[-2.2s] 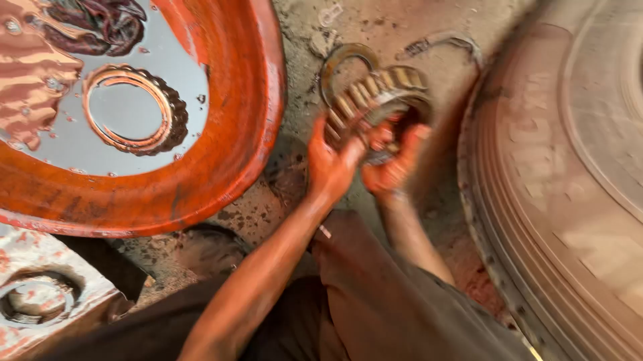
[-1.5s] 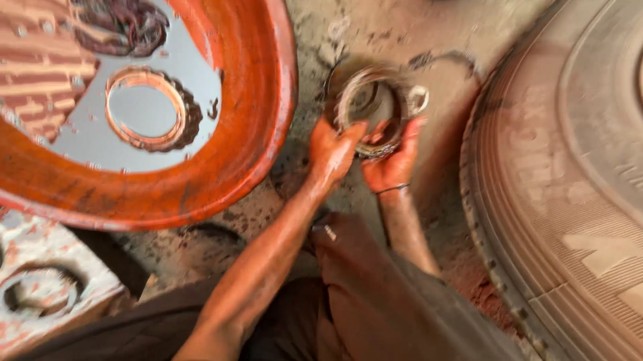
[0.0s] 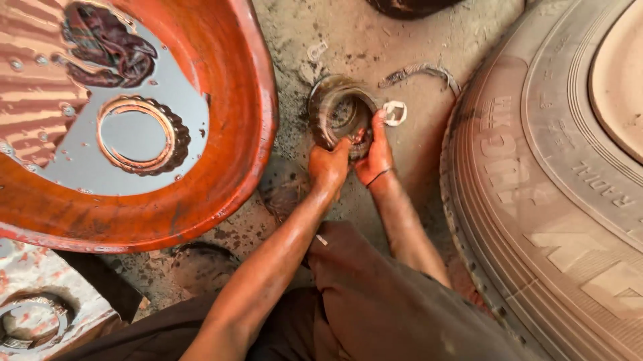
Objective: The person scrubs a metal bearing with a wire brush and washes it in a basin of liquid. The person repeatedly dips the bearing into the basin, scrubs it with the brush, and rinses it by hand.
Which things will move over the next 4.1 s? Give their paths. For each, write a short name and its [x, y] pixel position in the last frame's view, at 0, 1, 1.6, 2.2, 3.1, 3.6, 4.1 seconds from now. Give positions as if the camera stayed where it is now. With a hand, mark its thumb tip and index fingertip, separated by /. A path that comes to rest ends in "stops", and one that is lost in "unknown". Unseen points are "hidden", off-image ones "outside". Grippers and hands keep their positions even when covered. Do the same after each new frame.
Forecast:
tapered roller bearing: [344, 116] [371, 129] [365, 135] [357, 140] [370, 124] [363, 119] [347, 129]
left hand: [346, 136]/[342, 137] [357, 145]/[350, 137] [349, 149]/[334, 135] [346, 147]/[330, 152] [356, 139]/[351, 130] [346, 134]/[337, 115] [339, 140]/[334, 144]
right hand: [388, 112]/[365, 124] [413, 134]/[388, 138] [414, 153]/[386, 149] [396, 139]/[371, 135] [409, 137]/[377, 132] [407, 143]/[380, 130] [395, 128]/[367, 138]

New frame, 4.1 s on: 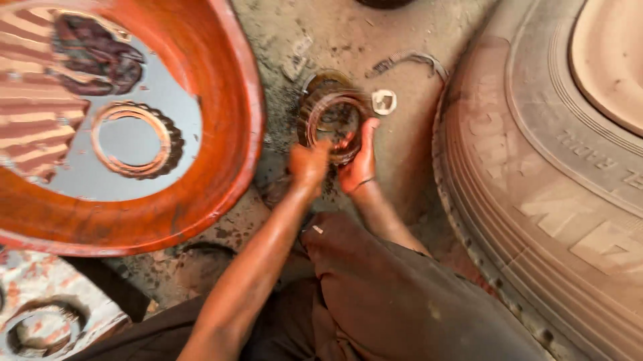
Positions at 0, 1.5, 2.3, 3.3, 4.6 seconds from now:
tapered roller bearing: [337, 125] [382, 119] [372, 115] [369, 118] [359, 112]
left hand: [328, 136]/[325, 141] [361, 130]/[357, 111] [352, 134]/[345, 131] [351, 132]/[339, 123] [346, 126]/[348, 127]
right hand: [384, 121]/[357, 133] [421, 130]/[390, 113] [411, 134]/[382, 124] [416, 127]/[384, 128] [411, 123]/[377, 130]

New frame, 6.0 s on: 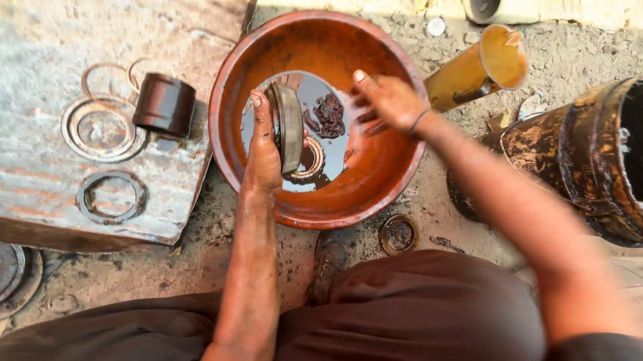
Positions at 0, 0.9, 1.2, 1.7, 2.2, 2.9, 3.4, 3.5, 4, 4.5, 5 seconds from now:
tapered roller bearing: [285, 127] [272, 131] [278, 133] [325, 162] [326, 147] [303, 120] [290, 136] [294, 137] [303, 134] [321, 123] [312, 129]
dark wet rag: [327, 115] [322, 93] [318, 104] [328, 131] [344, 117] [329, 142] [333, 108] [326, 104] [326, 92] [319, 133] [304, 105]
left hand: [253, 97]/[298, 110] [238, 104]/[273, 110] [240, 107]/[262, 109] [284, 121]/[317, 112] [283, 130]/[328, 131] [278, 133]/[301, 133] [258, 121]/[288, 120] [266, 115]/[291, 122] [276, 114]/[302, 113] [299, 107]/[317, 105] [295, 107]/[318, 102]
right hand: [356, 76]/[355, 97] [317, 109]/[318, 76] [324, 113]/[316, 94] [333, 144]/[307, 137] [329, 130]/[331, 113] [310, 138]/[304, 147] [314, 125]/[332, 105] [316, 128]/[342, 81] [333, 120]/[322, 95] [323, 132]/[324, 106] [299, 110]/[292, 94]

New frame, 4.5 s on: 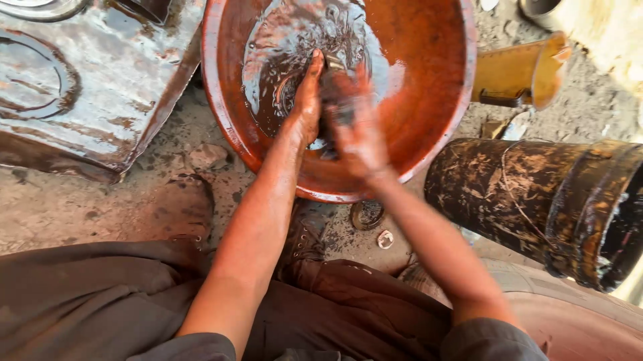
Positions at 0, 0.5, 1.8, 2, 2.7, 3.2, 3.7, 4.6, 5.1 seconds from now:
tapered roller bearing: [333, 85] [321, 89] [340, 97] [353, 116] [357, 83] [359, 96] [317, 100] [327, 118] [338, 106]
dark wet rag: [339, 100] [330, 60] hidden hidden hidden hidden hidden [372, 89] [364, 64]
left hand: [315, 57]/[332, 61] [312, 56]/[335, 58] [331, 58]/[335, 86] [350, 67]/[336, 93] [267, 133]/[260, 128] outside/[103, 347] outside/[277, 303] [317, 67]/[338, 91] [330, 59]/[344, 69]
right hand: [354, 104]/[363, 73] [330, 66]/[326, 41] [348, 106]/[361, 76] [351, 104]/[364, 84] [357, 96]/[370, 76] [327, 101]/[335, 82] [341, 110]/[343, 92] [372, 100]/[374, 72] [367, 46]/[374, 36]

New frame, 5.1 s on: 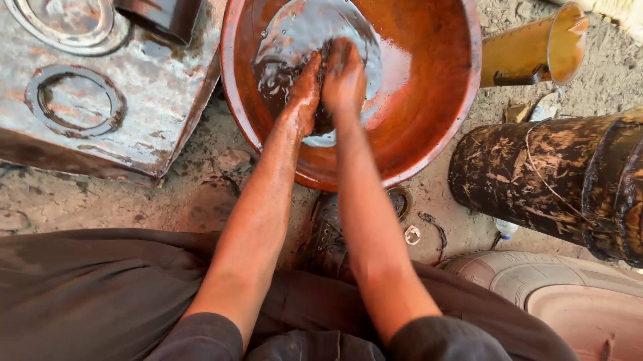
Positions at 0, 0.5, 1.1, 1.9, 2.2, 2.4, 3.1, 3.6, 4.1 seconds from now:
tapered roller bearing: [323, 100] [312, 98] [316, 90] [328, 87] [328, 79] [329, 87] [336, 83] [318, 89] [322, 89]
dark wet rag: [335, 58] [335, 114] [342, 83] [329, 75] [340, 63] [335, 71] [359, 73] [324, 88] [350, 83]
left hand: [308, 59]/[325, 68] [293, 61]/[314, 76] [319, 96]/[300, 61] [331, 107]/[316, 78] [328, 110]/[315, 70] [323, 113]/[309, 51] [316, 110]/[312, 47] [313, 108]/[317, 48] [313, 108]/[305, 48]
right hand: [333, 42]/[340, 34] [338, 103]/[336, 95] [346, 88]/[343, 73] [335, 84]/[329, 61] [325, 96]/[328, 62] [333, 101]/[332, 64] [333, 96]/[344, 74] [320, 94]/[319, 73] [328, 106]/[341, 82]

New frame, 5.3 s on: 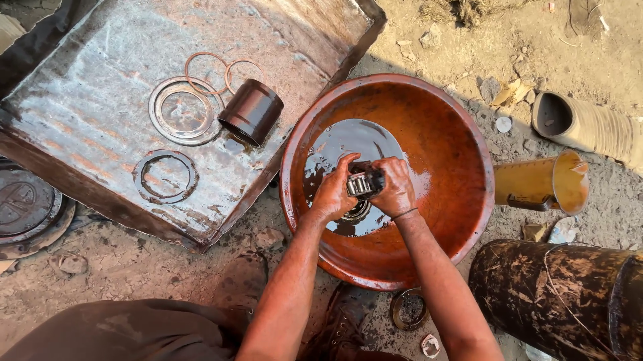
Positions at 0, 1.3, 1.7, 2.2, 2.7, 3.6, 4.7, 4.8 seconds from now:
tapered roller bearing: [363, 183] [377, 178] [370, 183] [363, 175] [364, 170] [368, 179] [375, 192] [375, 192]
dark wet rag: [374, 178] [403, 171] [377, 183] [384, 172] [388, 165] [382, 175] [373, 145] [370, 145]
left hand: [354, 198]/[356, 152] [360, 193]/[365, 146] [364, 194]/[378, 149] [355, 187]/[362, 137] [352, 187]/[356, 136] [366, 190]/[370, 149] [359, 206]/[364, 184] [360, 207]/[365, 185]
right hand: [367, 183]/[374, 167] [372, 185]/[387, 165] [373, 181]/[375, 169] [369, 184]/[380, 169] [363, 174]/[381, 157] [376, 175]/[382, 161] [375, 161]/[373, 136] [374, 166]/[367, 143]

